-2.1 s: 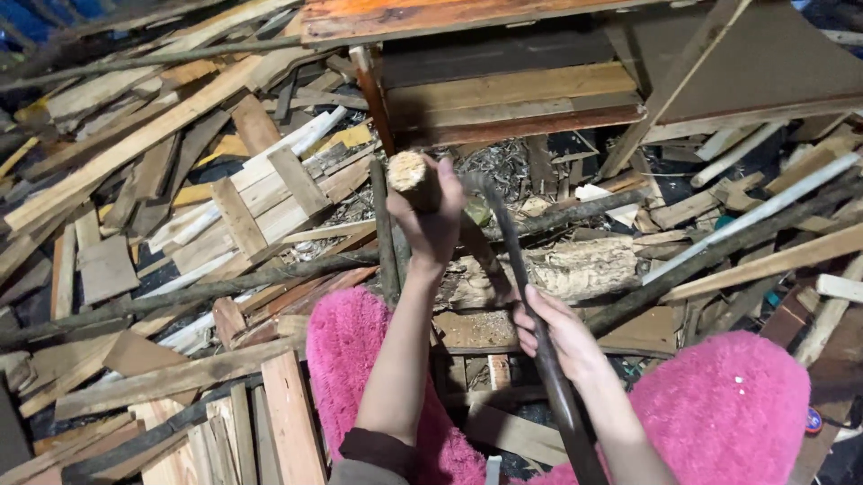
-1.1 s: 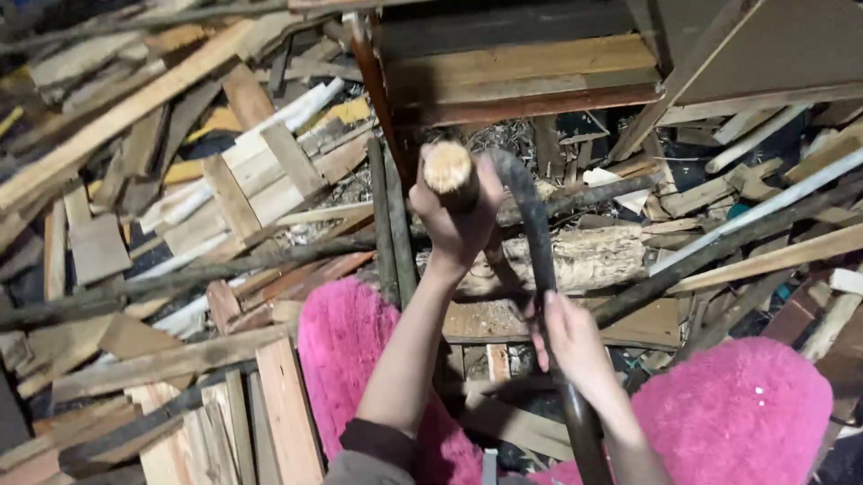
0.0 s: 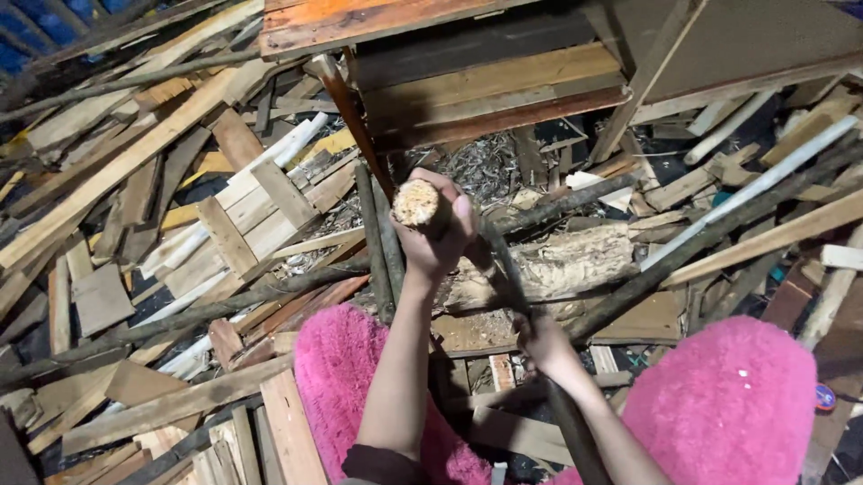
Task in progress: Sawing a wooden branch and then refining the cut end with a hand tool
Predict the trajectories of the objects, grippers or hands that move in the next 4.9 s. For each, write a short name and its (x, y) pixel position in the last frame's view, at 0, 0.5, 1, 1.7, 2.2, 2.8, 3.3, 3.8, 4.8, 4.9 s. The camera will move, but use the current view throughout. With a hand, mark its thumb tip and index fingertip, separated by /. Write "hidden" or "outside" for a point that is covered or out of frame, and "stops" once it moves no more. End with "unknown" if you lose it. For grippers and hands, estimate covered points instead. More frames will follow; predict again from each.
thick wooden branch: (448, 232) (461, 235) (463, 228) (452, 223) (450, 207) (444, 207) (419, 204) (409, 209) stops
long-handled billhook: (535, 344) (543, 333) (547, 334) (528, 341) (537, 335) (531, 342) (526, 344) (529, 342) (529, 336) (537, 323)
left hand: (466, 193)/(456, 200) (480, 198)/(465, 210) (476, 194)/(464, 201) (458, 183)/(449, 194) (458, 172)/(459, 188) (439, 165)/(455, 178) (423, 162)/(431, 176) (407, 174)/(408, 181) (405, 165)/(413, 176) (410, 164)/(416, 174)
right hand: (517, 316)/(516, 339) (526, 315)/(523, 346) (532, 327)/(526, 335) (510, 321)/(511, 340) (520, 304)/(519, 318) (516, 325)/(516, 330) (516, 320)/(512, 326) (518, 325)/(519, 340) (518, 318)/(519, 334) (520, 299)/(521, 322)

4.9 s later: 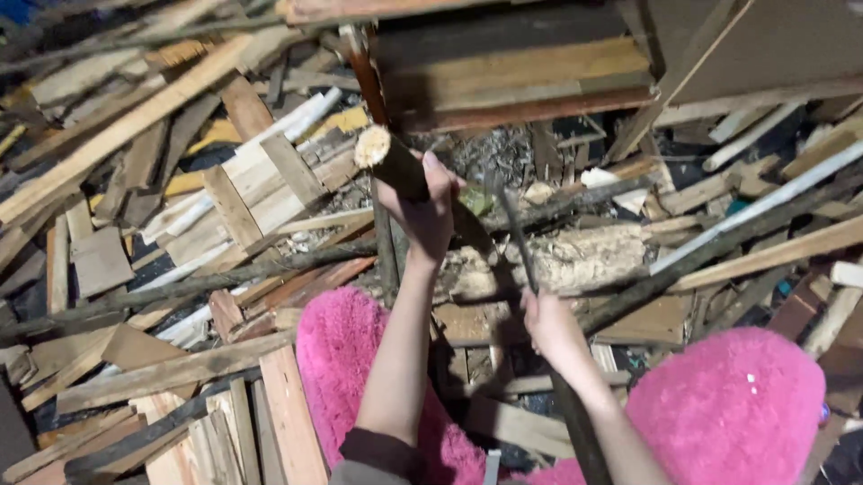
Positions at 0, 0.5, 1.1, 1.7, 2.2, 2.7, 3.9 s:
thick wooden branch: (425, 194) (424, 187) (444, 185) (438, 201) (435, 192) (452, 201) (427, 180)
long-handled billhook: (541, 321) (536, 315) (530, 327) (532, 342) (531, 346) (545, 332) (530, 346)
left hand: (427, 152)/(432, 164) (421, 144)/(422, 154) (453, 133)/(417, 140) (451, 155)/(414, 155) (461, 161)/(451, 161) (466, 177)/(445, 165) (433, 134)/(428, 144)
right hand: (525, 296)/(525, 319) (518, 291)/(516, 315) (519, 318)/(518, 305) (518, 324)/(519, 316) (528, 339)/(532, 334) (529, 324)/(533, 326) (511, 327)/(522, 304)

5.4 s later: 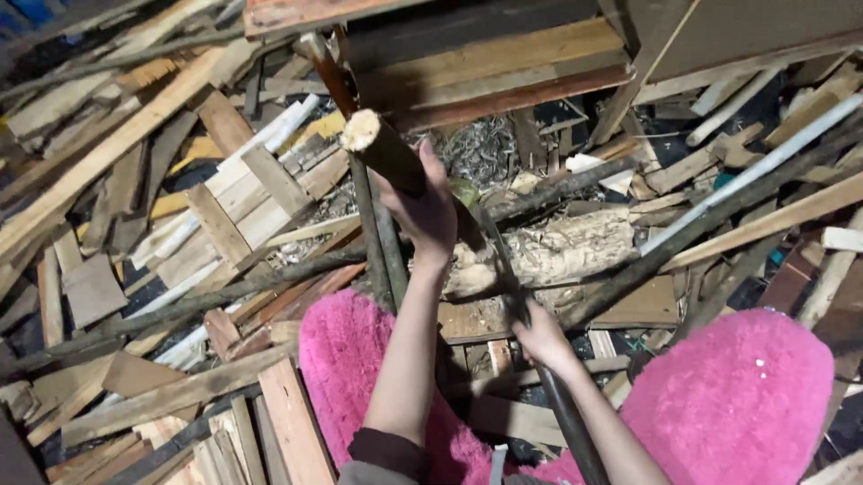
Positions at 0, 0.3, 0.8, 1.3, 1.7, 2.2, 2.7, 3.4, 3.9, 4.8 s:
left hand: (429, 144)/(415, 151) (420, 147)/(410, 156) (423, 154)/(413, 164) (424, 145)/(404, 151) (423, 151)/(376, 138) (408, 151)/(398, 140) (439, 149)/(428, 153) (426, 150)/(416, 149) (423, 153)/(418, 161) (418, 159)/(428, 172)
right hand: (517, 328)/(519, 313) (513, 330)/(516, 320) (510, 336)/(512, 321) (514, 337)/(515, 331) (522, 322)/(527, 301) (520, 334)/(518, 328) (511, 319)/(511, 305) (518, 325)/(519, 312) (513, 325)/(513, 314) (507, 325)/(514, 303)

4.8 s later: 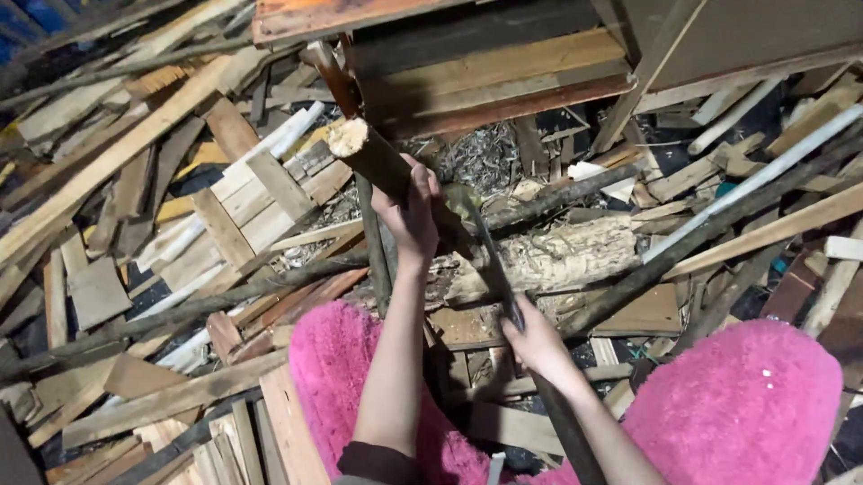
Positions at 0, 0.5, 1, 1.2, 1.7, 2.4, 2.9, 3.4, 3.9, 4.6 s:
thick wooden branch: (409, 193) (419, 180) (425, 167) (425, 179) (423, 182) (422, 183) (435, 194) (438, 190) (435, 186) (422, 184)
long-handled billhook: (523, 334) (536, 319) (536, 312) (526, 340) (525, 342) (534, 324) (543, 325) (537, 339) (529, 349) (529, 346)
left hand: (413, 157)/(423, 170) (439, 162)/(442, 179) (436, 167)/(444, 155) (430, 165)/(435, 159) (433, 160)/(426, 138) (425, 171)/(432, 162) (423, 198)/(457, 180) (451, 187)/(460, 168) (433, 185)/(460, 167) (430, 169)/(435, 153)
right hand: (507, 323)/(513, 300) (516, 317)/(522, 296) (517, 311)/(524, 289) (514, 328)/(521, 331) (514, 332)/(521, 318) (516, 316)/(517, 298) (522, 316)/(522, 304) (524, 333)/(532, 328) (519, 335)/(519, 321) (512, 333)/(517, 319)

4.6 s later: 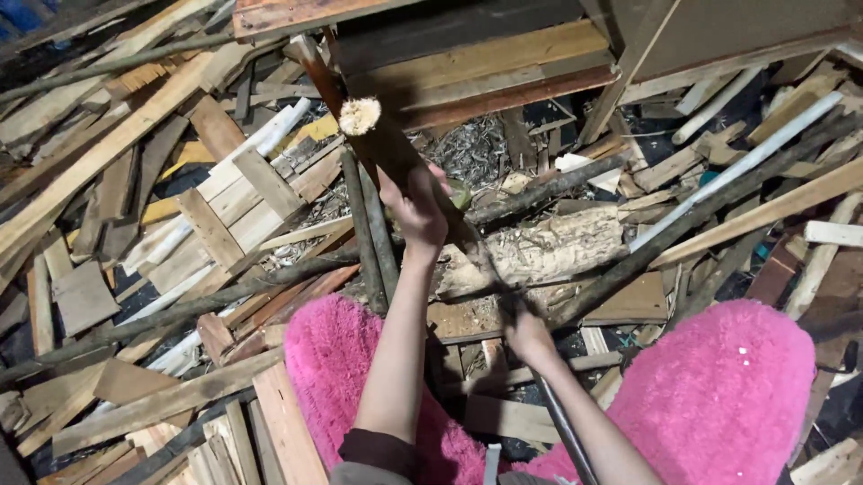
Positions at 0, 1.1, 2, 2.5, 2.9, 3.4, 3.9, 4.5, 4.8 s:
thick wooden branch: (411, 178) (411, 173) (418, 163) (403, 171) (382, 165) (394, 166) (384, 171) (396, 177) (400, 175)
long-handled billhook: (520, 338) (530, 314) (522, 327) (516, 330) (523, 295) (525, 311) (515, 324) (514, 329) (513, 320)
left hand: (419, 163)/(423, 146) (406, 160)/(425, 151) (414, 153)/(428, 140) (368, 157)/(404, 134) (345, 159)/(383, 138) (360, 167)/(406, 144) (341, 173)/(391, 147) (352, 185)/(416, 170) (348, 178)/(418, 162)
right hand: (504, 326)/(508, 311) (508, 307)/(507, 293) (510, 322)/(512, 323) (503, 316)/(507, 320) (502, 288)/(504, 276) (502, 308)/(501, 301) (497, 318)/(501, 292) (497, 322)/(503, 319) (499, 308)/(507, 290)

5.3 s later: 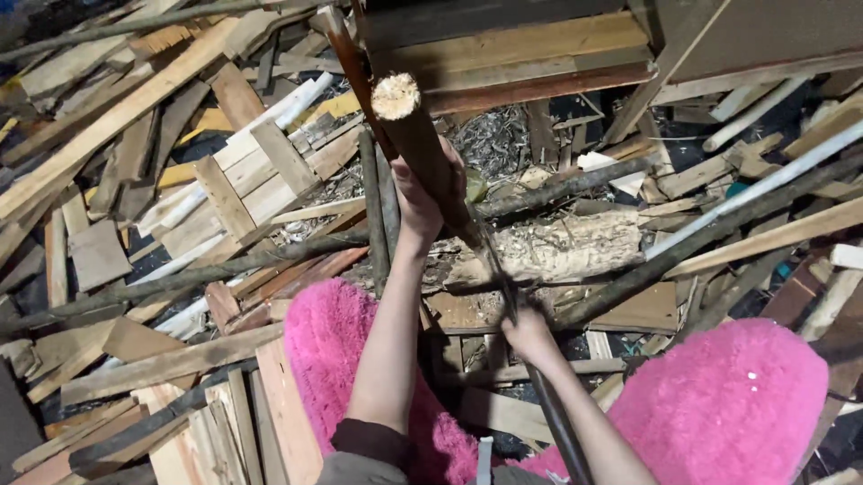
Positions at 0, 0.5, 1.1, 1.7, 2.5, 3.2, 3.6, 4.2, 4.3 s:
thick wooden branch: (433, 166) (438, 156) (422, 172) (436, 171) (435, 180) (444, 175) (444, 173) (447, 171) (454, 181)
long-handled billhook: (520, 333) (522, 330) (525, 340) (545, 316) (529, 343) (537, 329) (542, 321) (526, 338) (528, 344)
left hand: (390, 167)/(457, 164) (406, 159)/(464, 171) (373, 173)/(448, 179) (388, 169)/(461, 188) (395, 171)/(437, 165) (386, 155)/(433, 159) (389, 153)/(461, 179) (400, 151)/(470, 176) (411, 165)/(466, 176)
right hand: (505, 322)/(513, 312) (511, 323)/(513, 318) (503, 333)/(516, 333) (523, 313)/(529, 286) (512, 327)/(511, 323) (519, 318)/(524, 300) (517, 312)/(516, 303) (515, 324)/(515, 325) (514, 331)/(514, 329)

